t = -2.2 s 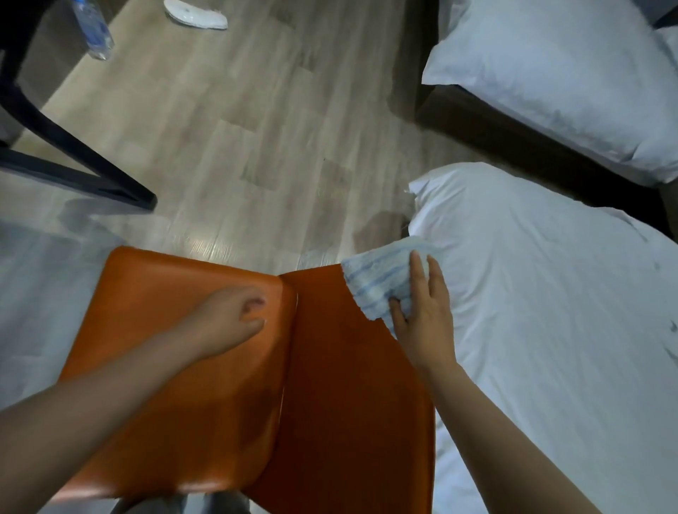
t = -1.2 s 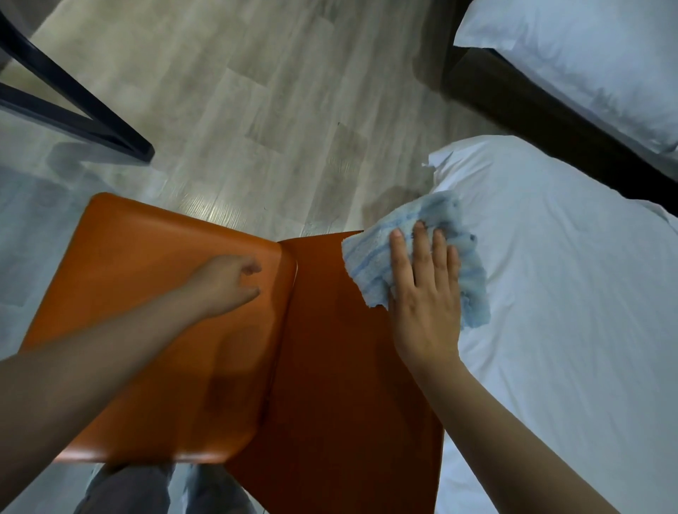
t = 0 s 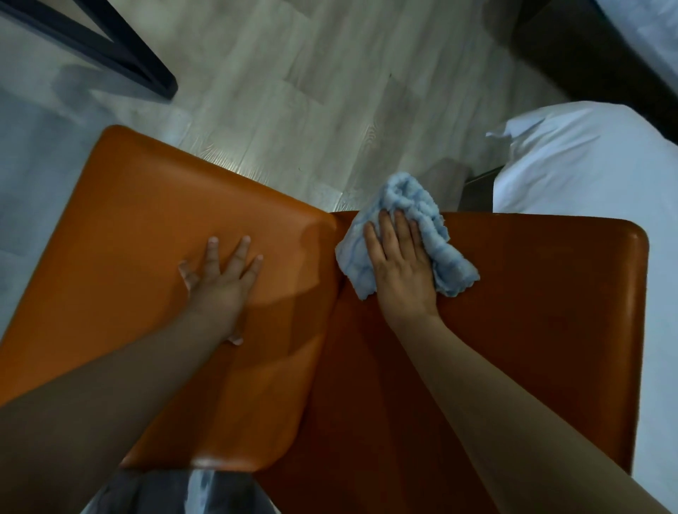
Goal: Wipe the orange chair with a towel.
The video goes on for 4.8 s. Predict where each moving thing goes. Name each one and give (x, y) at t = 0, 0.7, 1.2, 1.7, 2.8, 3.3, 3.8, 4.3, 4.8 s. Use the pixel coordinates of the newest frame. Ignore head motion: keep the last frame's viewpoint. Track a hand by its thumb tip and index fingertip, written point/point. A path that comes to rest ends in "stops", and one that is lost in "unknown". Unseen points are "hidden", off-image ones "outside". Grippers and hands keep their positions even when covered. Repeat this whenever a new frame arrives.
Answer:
light blue striped towel: (405, 238) (417, 312) (484, 349) (553, 387) (375, 321) (428, 424) outside (501, 509) (386, 420)
right hand: (370, 267)/(374, 214) (402, 328)/(392, 292) unknown

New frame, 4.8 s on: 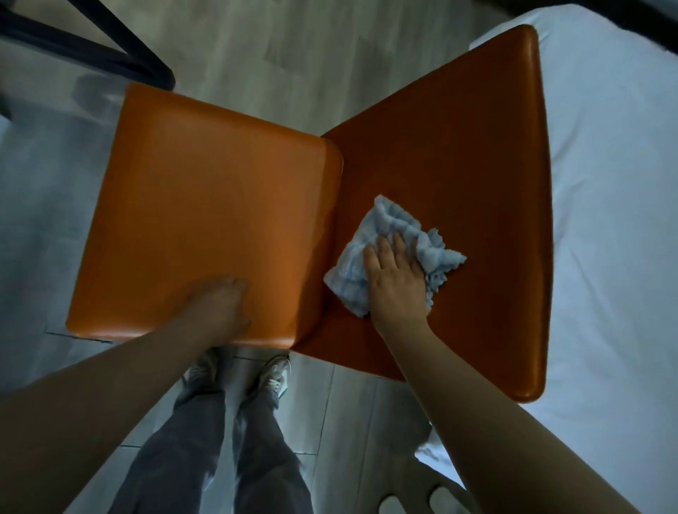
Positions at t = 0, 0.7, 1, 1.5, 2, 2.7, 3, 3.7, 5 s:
light blue striped towel: (387, 254) (348, 272) (399, 301) (479, 347) (438, 344) (339, 342) (321, 343) (305, 406) outside
left hand: (253, 316)/(246, 283) (239, 324)/(236, 273) (262, 336)/(259, 287) (270, 361)/(263, 321) (260, 351)/(251, 321) (210, 354)/(213, 310) (202, 359)/(209, 307) (207, 364)/(211, 333) (611, 382)/(582, 300)
right hand: (364, 285)/(370, 237) (336, 285)/(335, 261) (390, 315)/(390, 285) (463, 387)/(482, 346) (400, 374)/(421, 333) (320, 360)/(323, 330) (307, 361)/(305, 337) (312, 409)/(312, 377) outside

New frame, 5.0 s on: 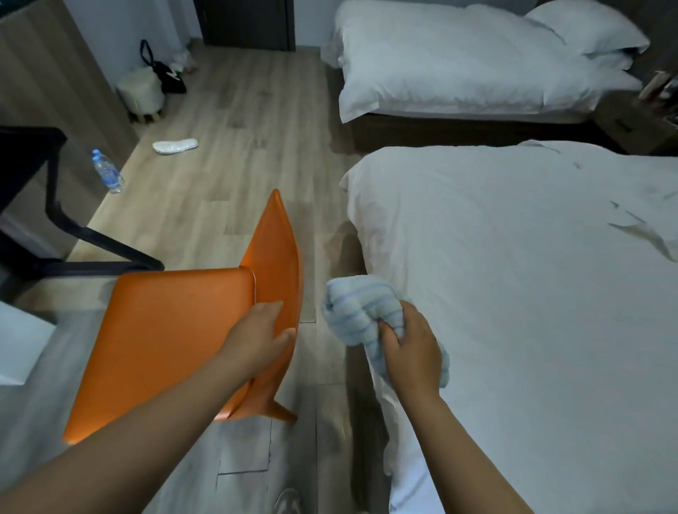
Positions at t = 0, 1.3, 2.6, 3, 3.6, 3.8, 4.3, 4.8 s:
light blue striped towel: (369, 318) (343, 254) (299, 223) (289, 260) (306, 279) (325, 265) (310, 260) (296, 283)
left hand: (295, 324)/(281, 293) (318, 290)/(321, 259) (296, 299)/(308, 264) (297, 300)/(305, 264) (299, 300)/(302, 264) (313, 299)/(308, 265) (307, 309)/(313, 275) (304, 313)/(310, 282)
right hand: (389, 313)/(387, 309) (356, 252)/(354, 248) (309, 219)/(307, 204) (293, 254)/(286, 260) (316, 268)/(309, 270) (334, 257)/(331, 256) (319, 257)/(314, 244) (302, 276)/(294, 277)

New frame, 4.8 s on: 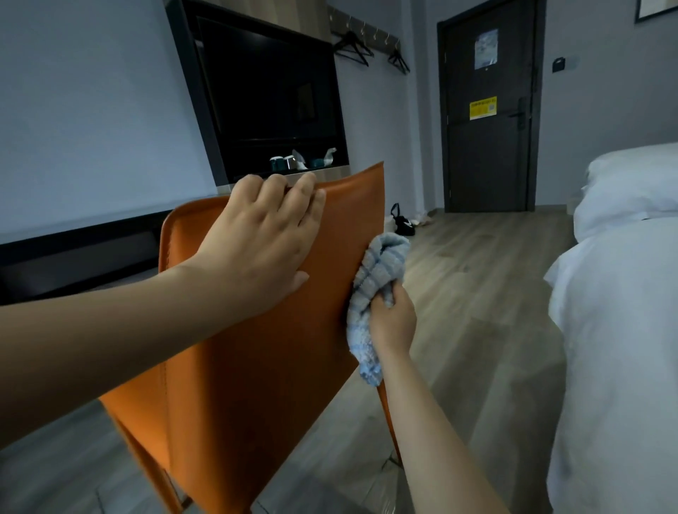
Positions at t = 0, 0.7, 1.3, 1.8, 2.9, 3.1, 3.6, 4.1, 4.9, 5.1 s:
light blue striped towel: (372, 297) (362, 389) (393, 238) (321, 272) (284, 476) (293, 467) (245, 282) (243, 372) outside (219, 480)
left hand: (315, 269)/(323, 180) (311, 272)/(323, 179) (285, 245)/(291, 186) (232, 262)/(243, 184) (171, 373)/(161, 292) (164, 382)/(157, 305) (143, 398)/(145, 321) (143, 449)/(152, 379) (151, 498)/(165, 436) (143, 478)/(155, 414)
right hand: (385, 287)/(372, 284) (386, 369)/(375, 370) (413, 235)/(423, 210) (334, 252)/(347, 226) (306, 437)/(293, 439) (317, 428)/(305, 424) (239, 255)/(266, 207) (240, 354)/(255, 332) outside/(265, 510) (227, 476)/(254, 436)

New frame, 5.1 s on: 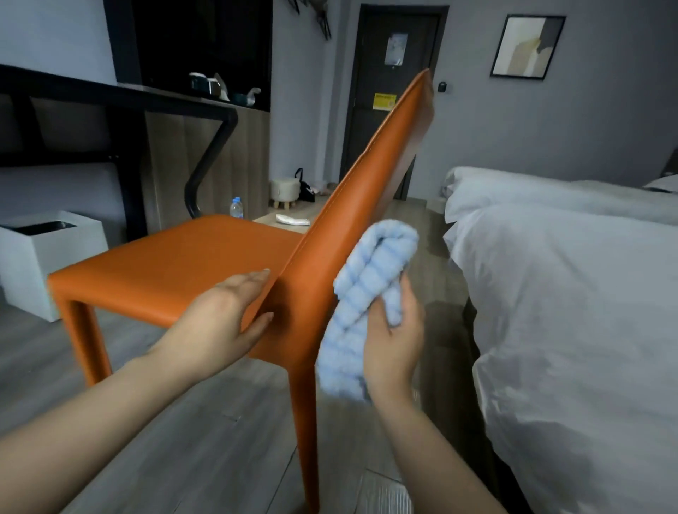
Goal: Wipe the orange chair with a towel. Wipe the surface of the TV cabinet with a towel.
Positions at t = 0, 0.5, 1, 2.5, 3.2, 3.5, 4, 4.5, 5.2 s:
light blue striped towel: (362, 302) (376, 155) (282, 309) (165, 217) outside outside outside outside (351, 23)
left hand: (272, 315)/(270, 267) (255, 305)/(253, 252) (177, 356)/(176, 304) (15, 187)/(28, 182) outside outside outside outside (336, 21)/(324, 20)
right hand: (380, 293)/(395, 268) (370, 164)/(394, 113) (266, 322)/(261, 286) (182, 197)/(184, 185) outside outside outside outside (353, 15)/(345, 12)

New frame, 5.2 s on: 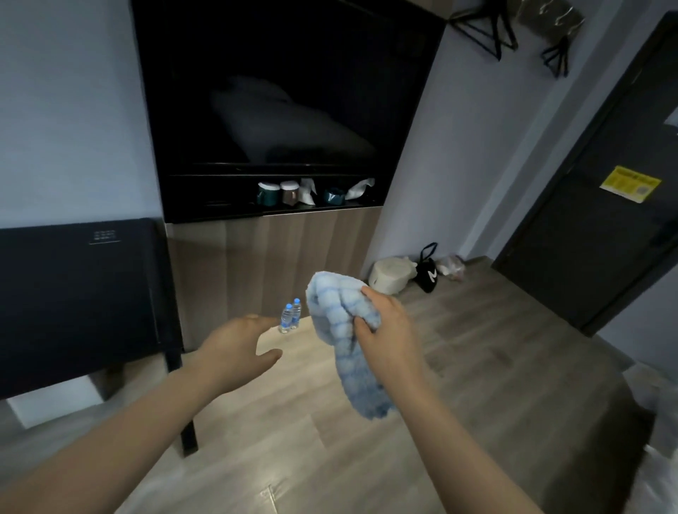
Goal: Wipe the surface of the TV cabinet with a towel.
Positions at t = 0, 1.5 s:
light blue striped towel: (345, 334) (219, 197)
left hand: (283, 345)/(282, 313) (198, 203)/(202, 201)
right hand: (363, 313)/(359, 288) (217, 194)/(209, 189)

